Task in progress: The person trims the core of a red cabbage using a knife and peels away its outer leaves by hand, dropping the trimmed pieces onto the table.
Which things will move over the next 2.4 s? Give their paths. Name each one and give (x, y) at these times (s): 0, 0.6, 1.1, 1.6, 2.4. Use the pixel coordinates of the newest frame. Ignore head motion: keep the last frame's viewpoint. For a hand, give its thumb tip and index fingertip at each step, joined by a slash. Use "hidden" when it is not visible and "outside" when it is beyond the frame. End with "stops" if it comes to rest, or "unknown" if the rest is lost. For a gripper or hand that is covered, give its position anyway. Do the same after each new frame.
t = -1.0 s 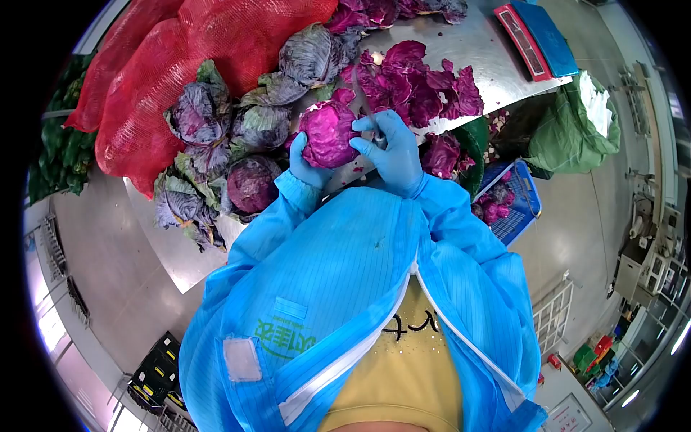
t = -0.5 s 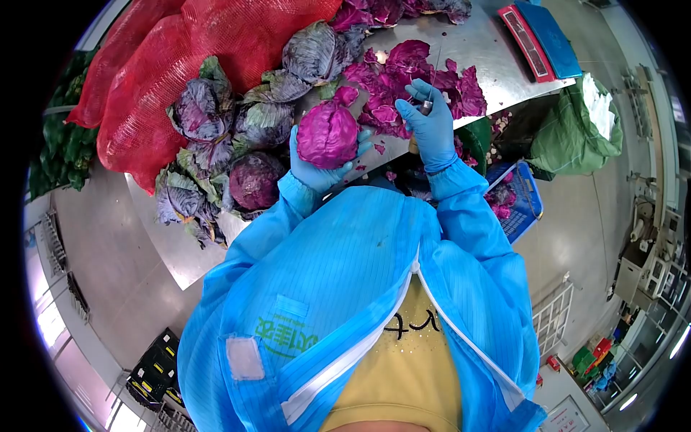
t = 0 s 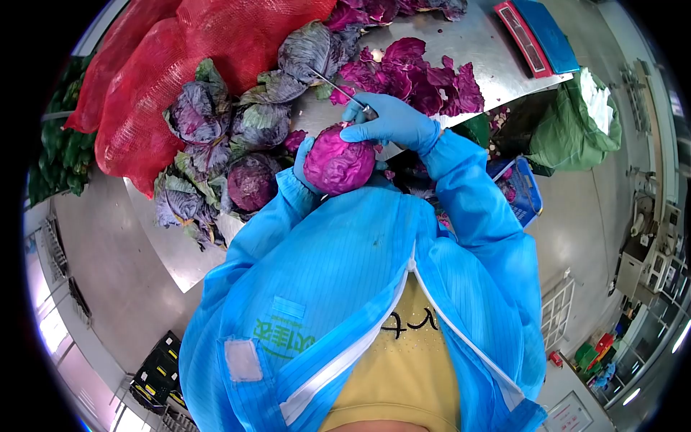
peeled red cabbage: (339, 160) (319, 152) (347, 120) (336, 108) (329, 111)
knife with wooden handle: (354, 100) (366, 94) (387, 93) (367, 97) (370, 104)
left hand: (314, 131)/(355, 129) (323, 126)/(365, 137) (364, 140)/(332, 93) (342, 113)/(314, 82) (323, 114)/(299, 87)
right hand: (346, 133)/(348, 123) (350, 114)/(358, 101) (383, 115)/(392, 91) (370, 112)/(376, 84) outside/(287, 423)

